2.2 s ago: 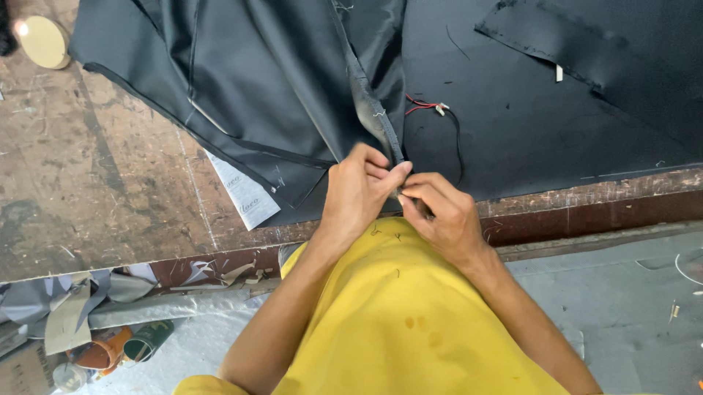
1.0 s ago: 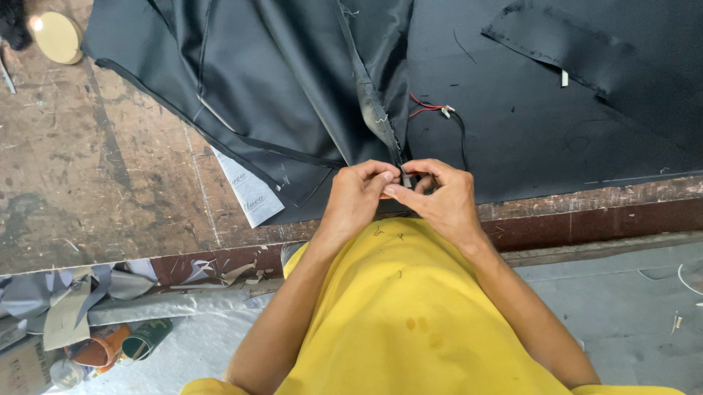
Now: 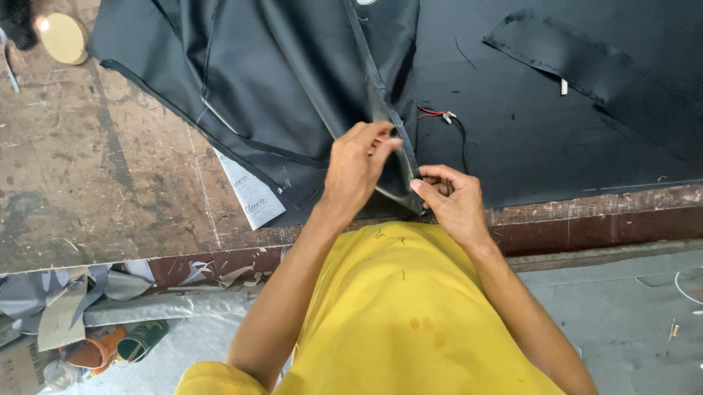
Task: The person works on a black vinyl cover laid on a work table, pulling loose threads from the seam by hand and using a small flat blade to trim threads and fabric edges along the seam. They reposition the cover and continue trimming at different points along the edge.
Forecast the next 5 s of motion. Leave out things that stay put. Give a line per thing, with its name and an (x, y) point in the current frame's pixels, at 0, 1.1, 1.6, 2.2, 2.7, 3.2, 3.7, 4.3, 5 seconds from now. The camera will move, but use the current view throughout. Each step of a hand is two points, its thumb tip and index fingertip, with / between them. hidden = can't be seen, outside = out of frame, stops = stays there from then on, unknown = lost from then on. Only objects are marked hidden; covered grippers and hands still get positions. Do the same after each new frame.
black vinyl cover: (288, 75) (300, 48) (330, 22) (320, 47) (328, 42) (325, 48) (325, 48) (326, 49) (332, 46)
small flat metal blade: (448, 189) (482, 187) (479, 189) (477, 192) (481, 206) (469, 219) stops
left hand: (394, 139)/(389, 126) outside (424, 43)/outside (415, 206)/(430, 183) (419, 203)/(434, 185) (413, 213)/(427, 198) (439, 201)/(441, 192) (403, 223)/(412, 215) (440, 197)/(444, 190)
right hand: (415, 182)/(417, 172) (455, 174)/(457, 167) (454, 174)/(461, 162) (452, 179)/(456, 182) (453, 199)/(456, 191) (440, 210)/(442, 208) (441, 210)/(439, 205) stops

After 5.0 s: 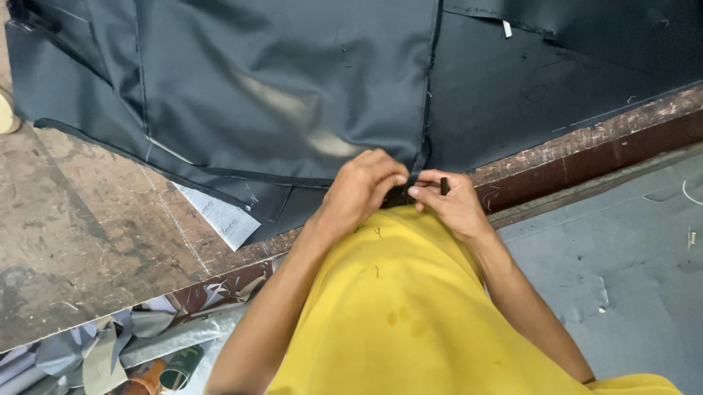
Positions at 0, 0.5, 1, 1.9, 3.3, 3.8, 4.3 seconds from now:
left hand: (402, 179)/(405, 172) (394, 197)/(395, 189) (391, 194)/(388, 182) (392, 201)/(389, 194) (384, 190)/(382, 180) (381, 205)/(376, 195) (386, 189)/(382, 179)
right hand: (411, 191)/(410, 181) (416, 181)/(416, 168) (410, 184)/(411, 174) (405, 183)/(407, 174) (402, 181)/(403, 176) (407, 180)/(406, 177) (403, 183)/(400, 183)

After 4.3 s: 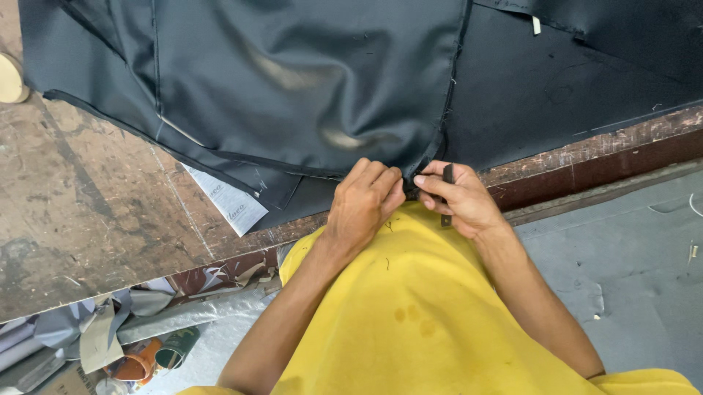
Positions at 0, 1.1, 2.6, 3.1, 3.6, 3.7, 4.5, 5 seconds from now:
small flat metal blade: (447, 195) (451, 185) (437, 163) (449, 167) (448, 180) (449, 183) (450, 190) (452, 192)
left hand: (402, 184)/(399, 174) (381, 167)/(385, 147) (373, 147)/(381, 135) (386, 172)/(388, 153) (411, 171)/(408, 160) (413, 178)/(406, 167) (413, 158)/(413, 148) (416, 193)/(411, 190)
right hand: (417, 179)/(415, 179) (429, 159)/(436, 161) (406, 152)/(400, 144) (420, 150)/(417, 153) (420, 168)/(414, 164) (419, 171)/(413, 166) (425, 163)/(423, 159) (426, 167)/(424, 163)

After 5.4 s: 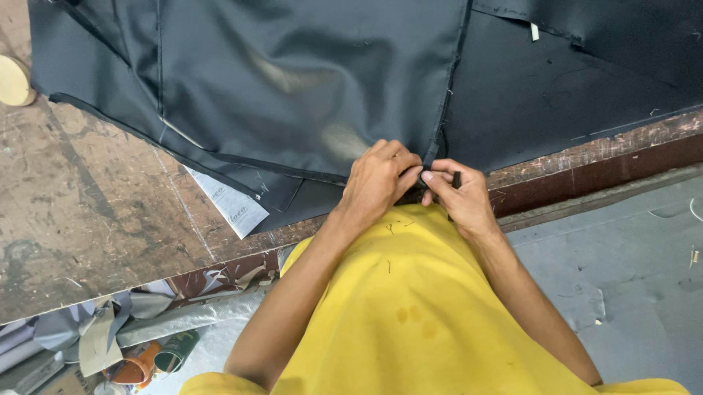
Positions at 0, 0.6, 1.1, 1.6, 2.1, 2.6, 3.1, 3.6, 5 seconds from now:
black vinyl cover: (269, 44) (270, 45) (268, 39) (282, 19) (282, 19) (282, 19) (282, 19) (282, 19) (324, 72)
small flat metal blade: (455, 189) (452, 186) hidden hidden hidden hidden hidden hidden (286, 60)
left hand: (419, 172)/(418, 163) (409, 157)/(410, 142) (428, 155)/(430, 153) (264, 102)/(267, 111) (251, 97)/(252, 110) (253, 98)/(252, 110) (263, 99)/(261, 110) (228, 102)/(225, 106) outside
right hand: (426, 175)/(425, 169) (426, 169)/(423, 171) (425, 171)/(419, 171) (378, 198)/(372, 190) (287, 278)/(289, 268) (275, 289)/(280, 282) (463, 218)/(469, 215) (471, 209)/(480, 206) (262, 34)/(264, 30)

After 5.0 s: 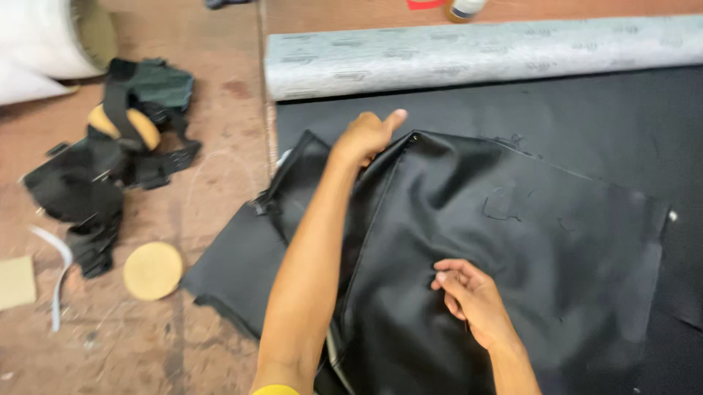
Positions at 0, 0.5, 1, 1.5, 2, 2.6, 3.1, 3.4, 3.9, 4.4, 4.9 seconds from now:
black vinyl cover: (439, 285) (427, 282) (423, 265) (414, 276) (409, 279) (404, 278) (406, 265) (407, 270) (415, 278) stops
small flat metal blade: (464, 307) (459, 302) (446, 303) (476, 247) (446, 200) (449, 199) (455, 198) (458, 198) stops
left hand: (408, 116)/(382, 140) (460, 190)/(450, 181) (416, 130)/(424, 119) (421, 182)/(423, 173) (420, 184)/(423, 174) (422, 183)/(423, 172) (428, 185)/(428, 177) (425, 185)/(424, 176) (422, 181)/(420, 173) (429, 183)/(431, 171) (424, 181)/(429, 170)
right hand: (441, 275)/(434, 266) (433, 286)/(426, 280) (422, 293)/(418, 286) (448, 233)/(459, 213) (443, 184)/(440, 168) (426, 188)/(435, 176) (445, 199)/(454, 191) (443, 201)/(452, 193) (440, 186)/(449, 180) stops

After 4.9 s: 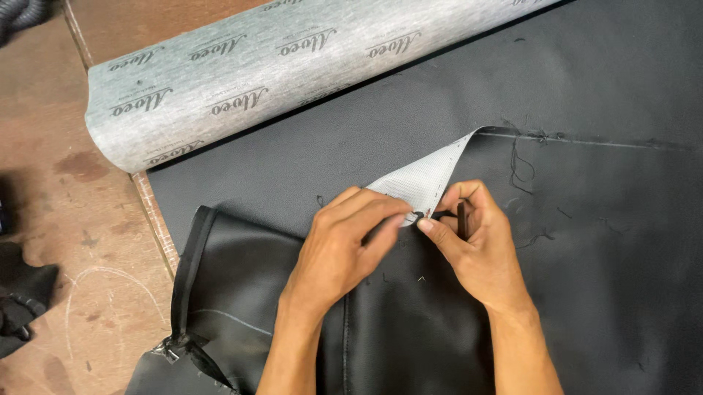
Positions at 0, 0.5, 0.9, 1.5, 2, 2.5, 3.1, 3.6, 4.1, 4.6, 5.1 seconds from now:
black vinyl cover: (423, 324) (423, 324) (421, 325) (420, 326) (421, 326) (420, 328) (420, 312) (415, 318) (409, 324) (429, 325) (444, 340)
small flat metal blade: (462, 225) (461, 226) (462, 226) (464, 227) (464, 227) (465, 227) (492, 234) (490, 231) (489, 228) (482, 193) (492, 182)
left hand: (402, 226)/(405, 210) (407, 230)/(409, 216) (398, 244)/(401, 220) (400, 237)/(404, 222) (412, 238)/(407, 225) (405, 234)/(396, 223) unknown
right hand: (423, 219)/(439, 206) (423, 221)/(436, 208) (426, 221)/(439, 207) (427, 222)/(440, 208) (427, 222)/(440, 209) (428, 221)/(442, 208) (463, 204)/(471, 186) unknown

